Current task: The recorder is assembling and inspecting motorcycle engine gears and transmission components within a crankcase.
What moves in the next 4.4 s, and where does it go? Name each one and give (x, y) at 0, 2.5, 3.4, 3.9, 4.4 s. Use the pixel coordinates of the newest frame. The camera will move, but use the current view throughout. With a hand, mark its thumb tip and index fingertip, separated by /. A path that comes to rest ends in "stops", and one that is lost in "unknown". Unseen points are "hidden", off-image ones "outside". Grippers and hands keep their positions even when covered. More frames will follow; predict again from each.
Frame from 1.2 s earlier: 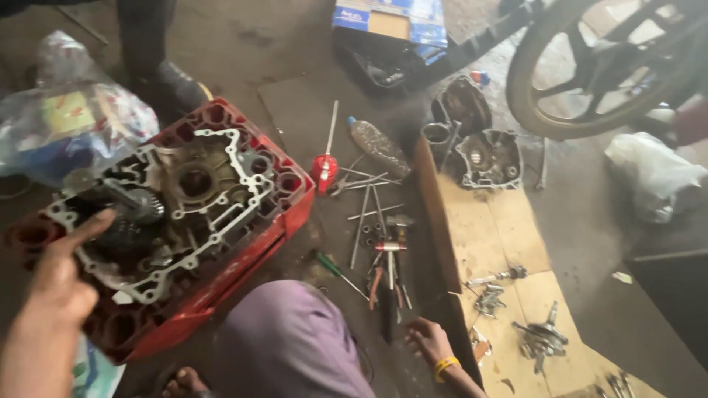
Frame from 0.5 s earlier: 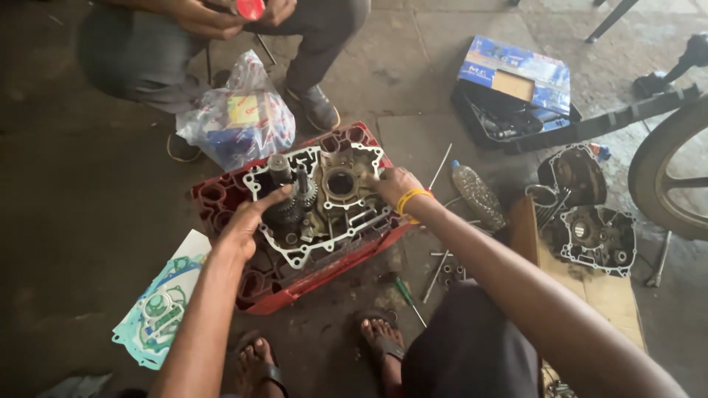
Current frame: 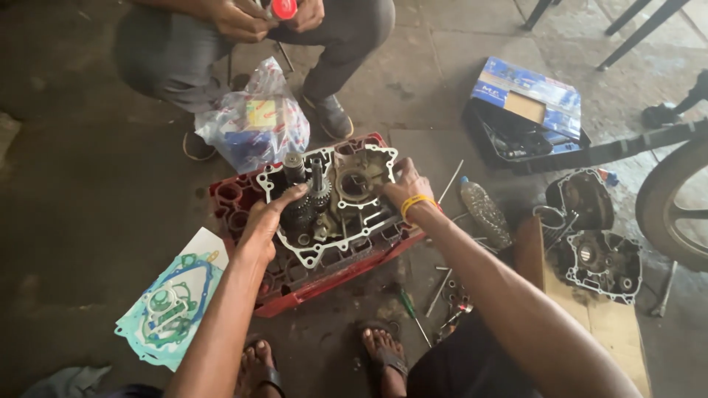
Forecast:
crankcase half with transmission gears: (329, 201) (478, 245) (334, 197) (317, 192) (316, 203)
left hand: (302, 191)/(299, 190) (400, 359)/(349, 320) (299, 191)/(298, 193) (278, 182)/(282, 189) (280, 194)/(283, 201)
right hand: (378, 189)/(398, 168) (493, 207)/(528, 169) (369, 180)/(391, 153) (353, 169)/(371, 146) (354, 185)/(371, 156)

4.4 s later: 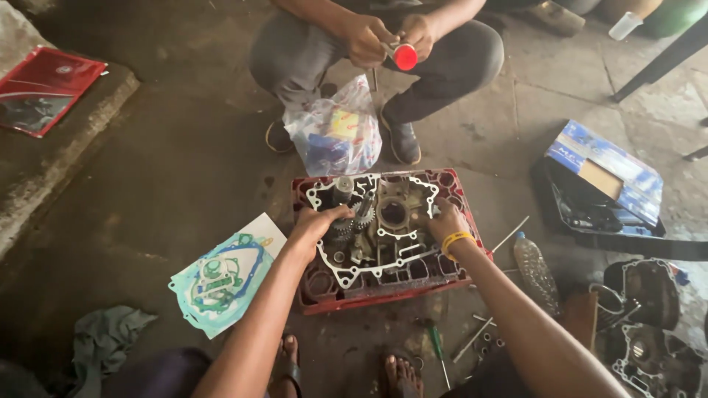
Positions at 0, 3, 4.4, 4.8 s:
crankcase half with transmission gears: (373, 227) (408, 240) stops
red-tipped mallet: hidden (426, 344) (392, 342) (367, 386)
left hand: (349, 211)/(348, 217) (355, 330)/(368, 276) (436, 288)/(407, 307) (394, 329)/(352, 357)
right hand: (414, 221)/(436, 198) (434, 395)/(446, 365) (399, 373)/(397, 334) outside/(371, 369)

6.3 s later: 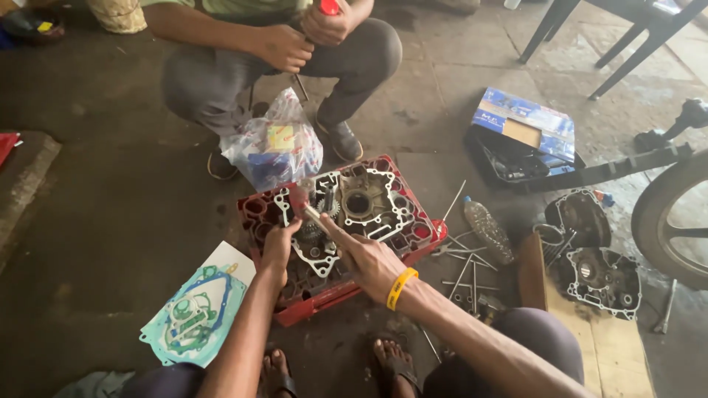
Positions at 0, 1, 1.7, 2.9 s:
red-tipped mallet: (323, 224) (360, 190) (340, 213) (559, 242)
left hand: (297, 218)/(294, 218) (319, 215)/(312, 216) (302, 211)/(305, 212) (294, 217)/(292, 225)
right hand: (343, 251)/(327, 208) (371, 215)/(355, 165) (349, 236)/(335, 191) (551, 271)/(556, 239)

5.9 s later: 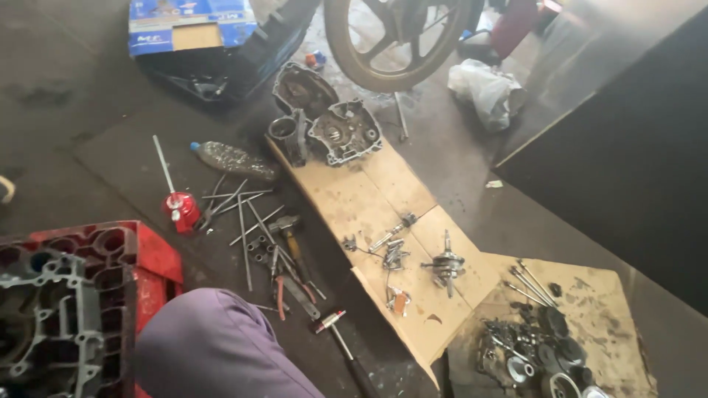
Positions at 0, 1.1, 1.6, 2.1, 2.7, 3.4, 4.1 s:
sealant tube with red cap: outside outside outside outside outside (175, 332) outside
small dark metal transmission part: (350, 243) (350, 243) (386, 233) (395, 231) (415, 224) hidden hidden
right hand: (280, 376)/(309, 305) (379, 252)/(376, 237) (387, 243)/(395, 239) (378, 227)/(378, 229) (429, 190)/(420, 195) outside/(119, 373) outside

